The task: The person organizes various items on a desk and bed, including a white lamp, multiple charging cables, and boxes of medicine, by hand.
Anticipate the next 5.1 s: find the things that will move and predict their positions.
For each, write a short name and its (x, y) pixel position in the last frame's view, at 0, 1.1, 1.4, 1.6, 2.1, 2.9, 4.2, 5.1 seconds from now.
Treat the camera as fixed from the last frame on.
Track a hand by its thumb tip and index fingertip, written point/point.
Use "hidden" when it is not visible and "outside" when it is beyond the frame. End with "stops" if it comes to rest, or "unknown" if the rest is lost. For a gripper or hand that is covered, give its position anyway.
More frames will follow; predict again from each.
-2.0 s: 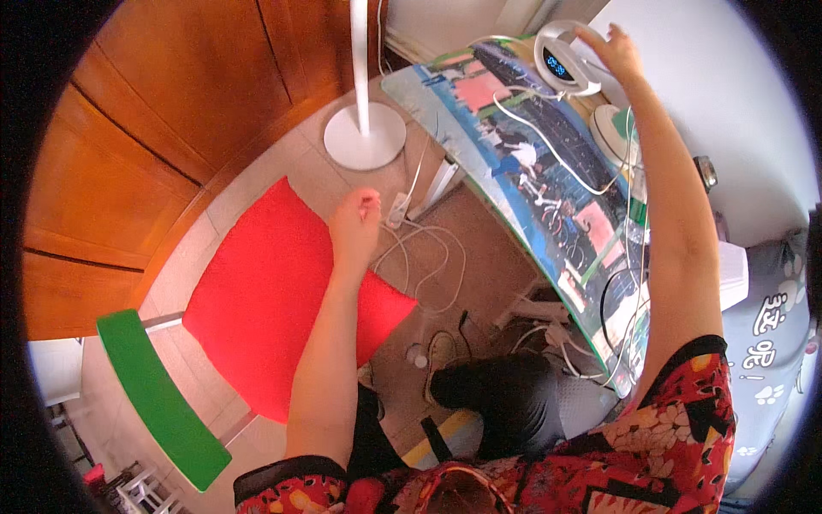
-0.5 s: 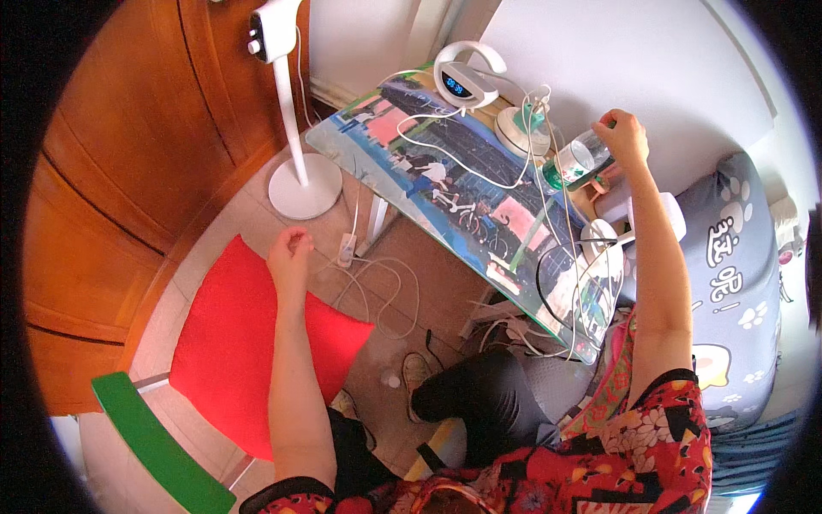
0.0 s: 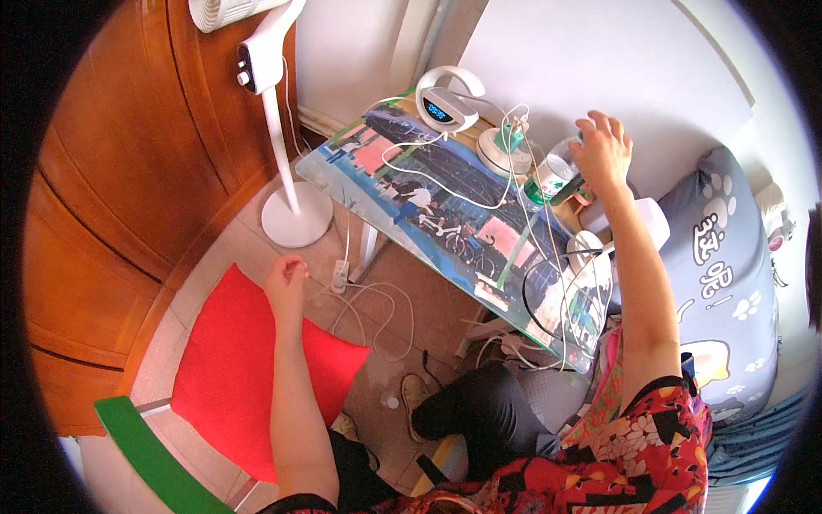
white curved lamp with digital clock: (446, 103) (446, 103) (446, 103) (446, 103) (446, 103) (441, 100) (395, 101) (466, 111)
white lamp cable: (437, 180) (463, 198) (441, 183) (439, 187) (455, 192) (455, 205) (489, 52) (487, 106)
left hand: (299, 264)/(298, 258) (306, 266)/(306, 260) (308, 275)/(309, 269) (290, 298)/(291, 289) (407, 94)/(419, 64) (420, 78)/(436, 72) (365, 80)/(381, 69) (452, 97)/(462, 84)
right hand: (580, 144)/(580, 131) (474, 189)/(469, 189) (464, 213)/(458, 212) (461, 224)/(449, 221) (468, 238)/(451, 221) (480, 249)/(478, 243) (524, 71)/(516, 63) (513, 124)/(509, 130)

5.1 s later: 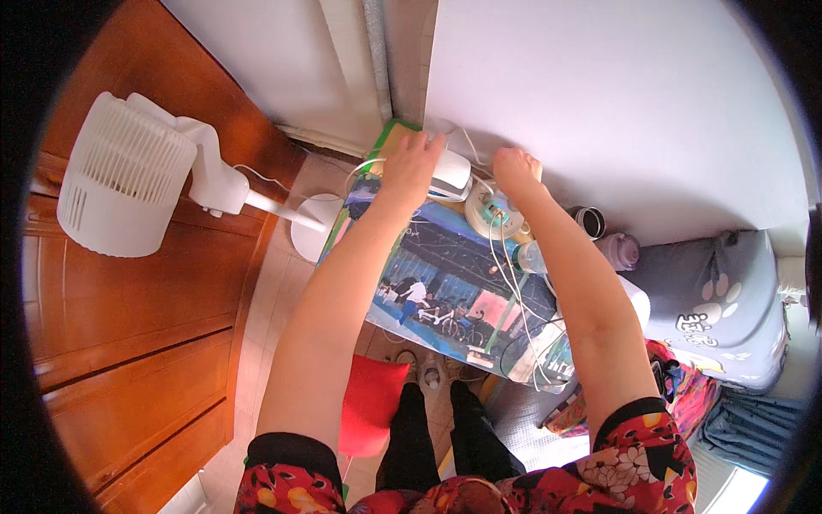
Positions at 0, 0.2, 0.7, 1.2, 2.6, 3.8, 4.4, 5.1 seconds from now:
white lamp cable: (471, 145) (481, 139) (494, 149) (513, 150) stops
small white power strip with cord: (373, 287) (373, 287) (373, 287) (373, 287) (371, 283) (368, 224) (378, 214) (355, 230)
left hand: (426, 161)/(435, 138) (398, 197)/(396, 153) (348, 368)/(332, 344) (345, 376)/(337, 363) (332, 349)/(329, 341) stops
right hand: (504, 165)/(502, 166) (507, 167)/(506, 166) (524, 161)/(520, 158) (385, 388)/(378, 385) (387, 291)/(371, 267) (377, 266)/(376, 261) (387, 198)/(392, 201) (357, 279)/(354, 271)

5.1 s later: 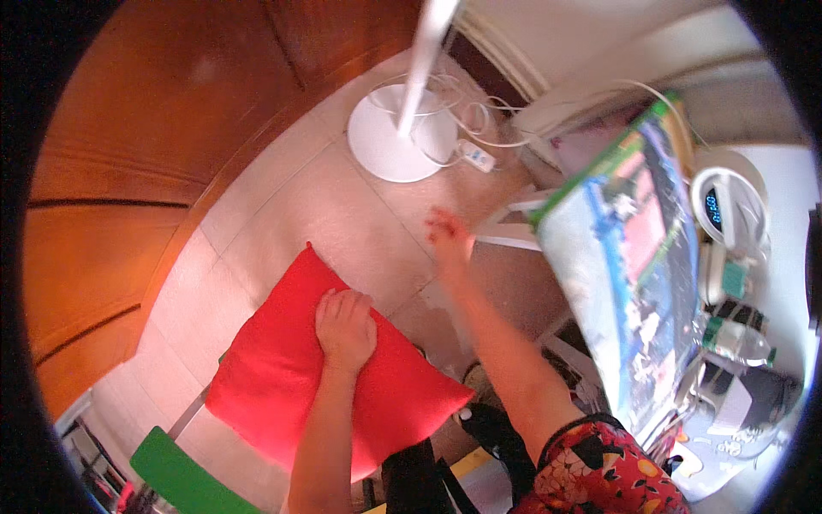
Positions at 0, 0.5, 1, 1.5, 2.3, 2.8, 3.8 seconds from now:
bunch of black and white charging cables: (657, 413) (657, 413) (657, 413) (657, 413) (632, 444) (660, 470) (669, 505)
left hand: (367, 315)/(368, 299) (382, 336)/(382, 307) (600, 449)/(615, 433) (601, 451)/(597, 440) (595, 500)/(608, 463) (644, 505)/(657, 465) (738, 430)/(735, 437)
right hand: (436, 224)/(436, 211) (521, 478)/(516, 470) (582, 513)/(581, 504) (594, 481)/(600, 469) (630, 464)/(621, 462) (679, 469)/(676, 473) outside

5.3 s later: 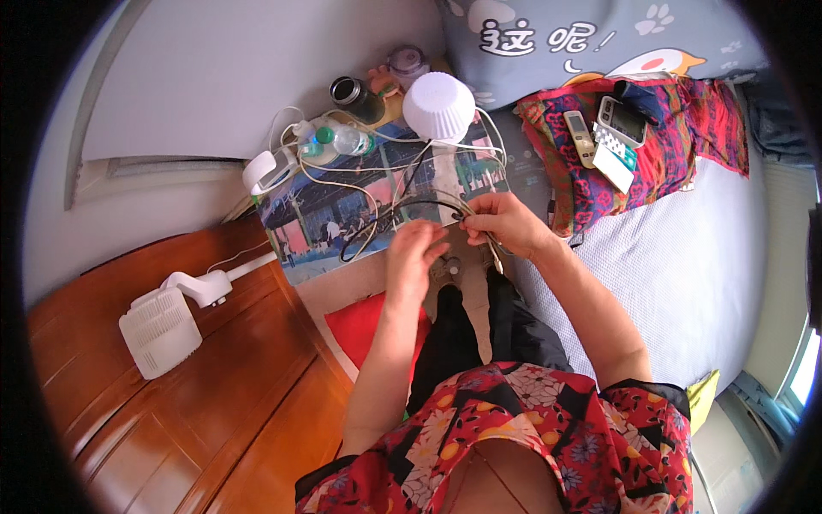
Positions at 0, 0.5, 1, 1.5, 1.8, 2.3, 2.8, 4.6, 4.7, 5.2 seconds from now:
bunch of black and white charging cables: (437, 203) (414, 230) (403, 228) (439, 208) (459, 285) (445, 210) (431, 133) (419, 165) (420, 164) (417, 210)
left hand: (419, 227)/(421, 223) (436, 253)/(441, 246) (412, 301)/(405, 299) (434, 349)/(428, 332) (431, 312)/(407, 281) (361, 264)/(349, 257) (331, 196)/(336, 183) (386, 204)/(385, 188) (390, 207)/(390, 193) (500, 252)/(502, 236)
right hand: (467, 222)/(466, 225) (449, 235)/(444, 247) (423, 233)/(420, 245) (453, 204)/(456, 219) (433, 302)/(434, 296) (519, 201)/(517, 193) (540, 91)/(526, 77) (600, 176)/(614, 149) (609, 183)/(621, 154) (606, 194)/(611, 188)

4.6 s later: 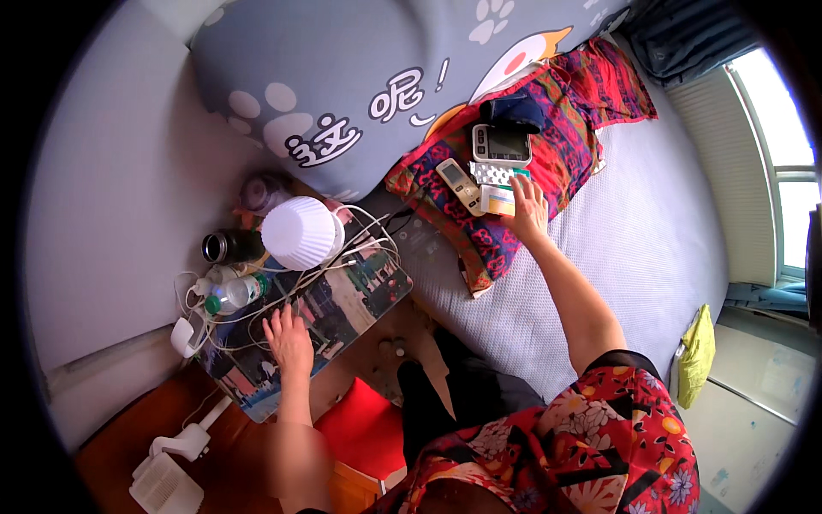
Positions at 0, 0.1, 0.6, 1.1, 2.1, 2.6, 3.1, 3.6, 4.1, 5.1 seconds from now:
bunch of black and white charging cables: (327, 267) (328, 266) (341, 311) stops
white and yellow medicine box: (498, 200) (498, 200) (502, 208) (388, 330) (371, 375) (376, 347) (281, 385) (234, 379) (281, 408) (296, 460)
green medicine box: (515, 176) (515, 176) (515, 176) (515, 176) (494, 173) (400, 310) (359, 334) (354, 361) (298, 381) (285, 418)
small silver blister pack: (488, 173) (488, 173) (488, 173) (488, 173) (480, 166) (387, 258) (290, 363) (236, 357) stops
silver foil medicine packet: hidden hidden hidden hidden hidden (380, 285) (340, 301) (332, 334) (282, 364) (277, 351)
left hand: (302, 330)/(295, 316) (307, 333)/(301, 320) (418, 346)/(413, 331) (385, 331)/(381, 312) (370, 374)/(363, 359) (389, 348)/(376, 328) (280, 379)/(272, 370) (228, 371)/(228, 368) (286, 410)/(277, 388) (317, 456)/(300, 446)
right hand: (499, 214)/(503, 180) (511, 215)/(513, 181) (512, 230)/(515, 220) (498, 206)/(496, 188) (500, 179)/(501, 170) (409, 323)/(406, 310) (366, 335)/(365, 326) (362, 357)/(361, 344) (312, 390)/(309, 373) (291, 374)/(293, 380)

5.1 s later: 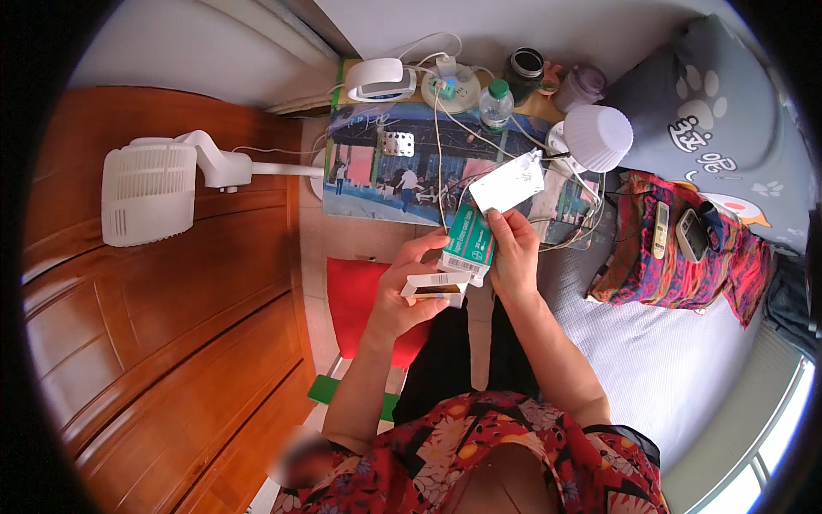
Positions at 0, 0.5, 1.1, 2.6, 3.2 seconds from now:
white and yellow medicine box: (435, 288) (456, 301) (446, 288) (415, 210) (402, 215)
green medicine box: (470, 240) (466, 246) (443, 239) (402, 167) (402, 167)
silver foil medicine packet: (507, 182) (485, 202) (452, 195) (494, 186) (498, 199)
left hand: (448, 302)/(448, 278) (447, 316)/(450, 297) (438, 292)/(436, 271) (409, 220)/(403, 209) (405, 220)/(404, 201)
right hand: (495, 211)/(485, 217) (478, 222)/(473, 226) (453, 219)/(443, 219) (487, 214)/(487, 225) (503, 217)/(508, 215)

